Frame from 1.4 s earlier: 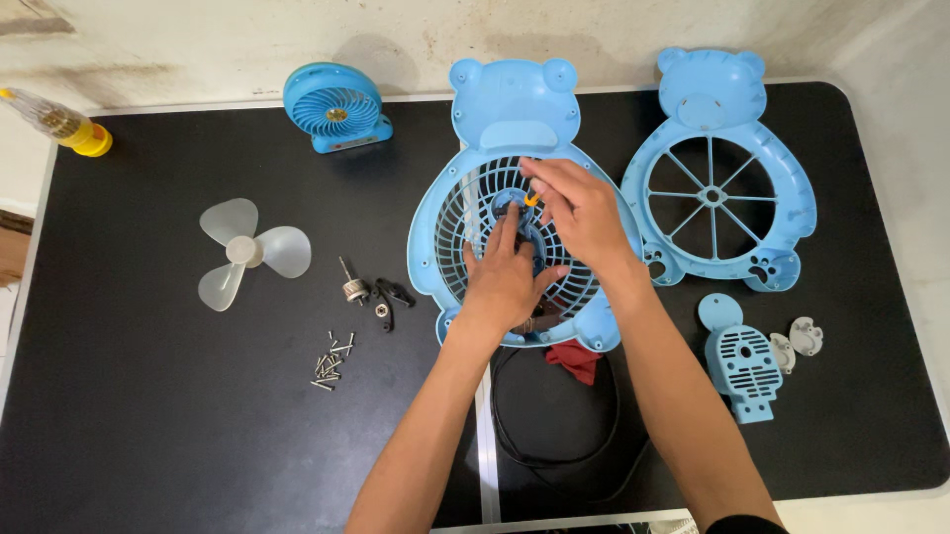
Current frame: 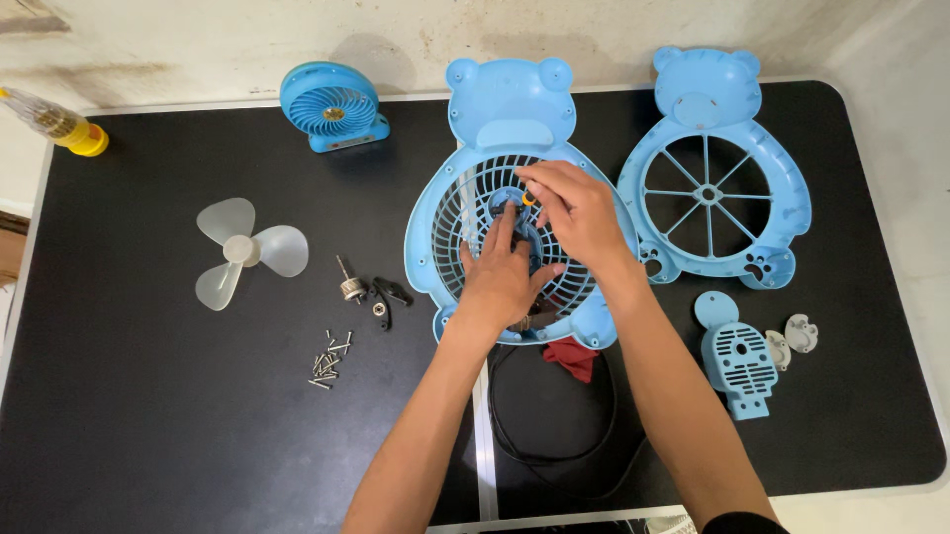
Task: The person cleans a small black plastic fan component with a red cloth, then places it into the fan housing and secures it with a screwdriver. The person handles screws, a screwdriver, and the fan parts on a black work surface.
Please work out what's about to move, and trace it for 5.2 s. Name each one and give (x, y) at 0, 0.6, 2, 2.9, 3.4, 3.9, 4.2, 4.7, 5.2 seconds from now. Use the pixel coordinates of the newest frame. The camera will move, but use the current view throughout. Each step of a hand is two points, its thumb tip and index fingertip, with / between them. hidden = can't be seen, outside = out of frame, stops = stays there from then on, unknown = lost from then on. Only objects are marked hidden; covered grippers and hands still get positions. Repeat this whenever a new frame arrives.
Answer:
orange and black screwdriver: (530, 194) (529, 196) (527, 198) (527, 200) (527, 195) (528, 194) (528, 194) (530, 195) (618, 203)
left hand: (562, 271)/(520, 246) (561, 269)/(522, 248) (559, 269)/(522, 245) (559, 269)/(521, 245) (559, 266)/(522, 249) (558, 268)/(521, 249) (559, 267)/(522, 247) (557, 268)/(523, 249) (509, 265)/(522, 242)
right hand: (531, 186)/(518, 172) (530, 185)/(518, 177) (529, 188)/(515, 173) (525, 188)/(516, 174) (528, 182)/(520, 175) (528, 178)/(530, 171) (525, 183)/(526, 177) (533, 177)/(533, 163) (653, 193)/(656, 176)

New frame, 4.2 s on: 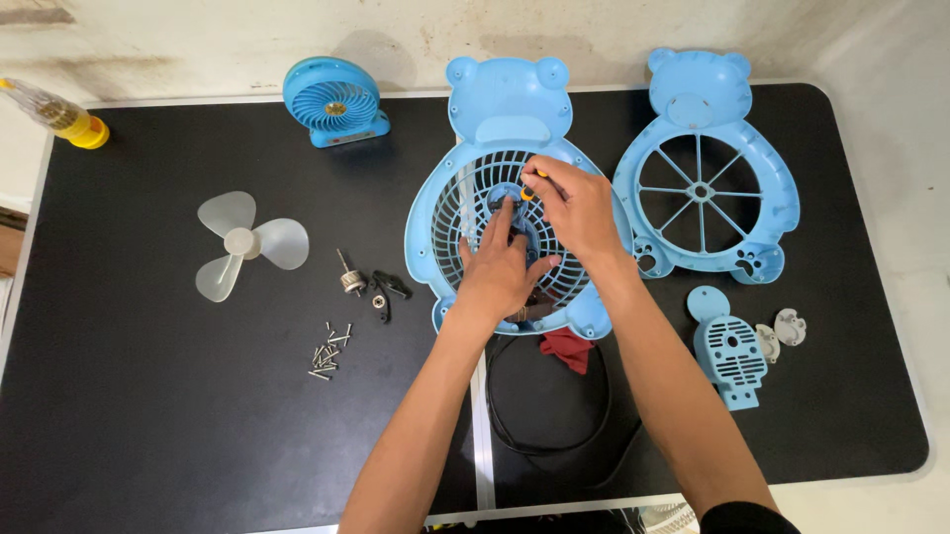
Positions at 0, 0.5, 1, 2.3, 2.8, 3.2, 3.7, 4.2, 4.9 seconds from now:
orange and black screwdriver: (530, 188) (531, 191) (620, 202) (640, 319) (633, 315) (631, 311) (642, 312) stops
left hand: (558, 263)/(521, 244) (555, 264)/(522, 246) (510, 260)/(522, 237) (496, 336)/(485, 338) (499, 338)/(491, 338) (491, 344)/(486, 340) (480, 352)/(438, 297) (464, 332)/(448, 304) (390, 315)/(374, 302)
right hand: (526, 179)/(527, 173) (534, 173)/(533, 160) (651, 188)/(653, 172) (636, 329)/(653, 324) (629, 327)/(643, 318) (629, 329)/(644, 317) (612, 318)/(623, 290) (611, 304)/(610, 278) (595, 329)/(608, 309)

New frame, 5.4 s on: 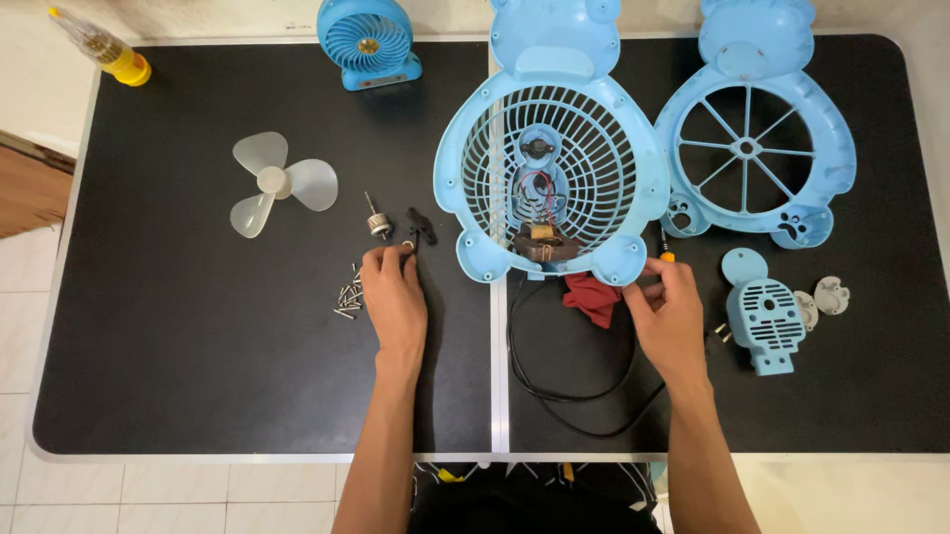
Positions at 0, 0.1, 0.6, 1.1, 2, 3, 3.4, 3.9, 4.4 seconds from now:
black plastic bracket with metal bearing: (407, 246) (410, 247) (415, 252) (523, 274) (593, 311) stops
red cloth: (592, 298) (592, 298) (592, 299) (596, 312) (621, 314) (603, 299) (606, 290) (616, 283) (600, 288)
left hand: (411, 258)/(406, 247) (410, 261)/(408, 252) (409, 261)/(404, 242) (510, 281)/(510, 266) (579, 322)/(583, 300) (581, 329)/(588, 311) stops
right hand: (623, 282)/(639, 263) (622, 282)/(638, 264) (606, 301)/(622, 286) (598, 325)/(615, 316) (599, 310)/(603, 296) (594, 323)/(606, 295) (619, 296)/(619, 294) (613, 287)/(623, 281) (607, 287)/(613, 282)

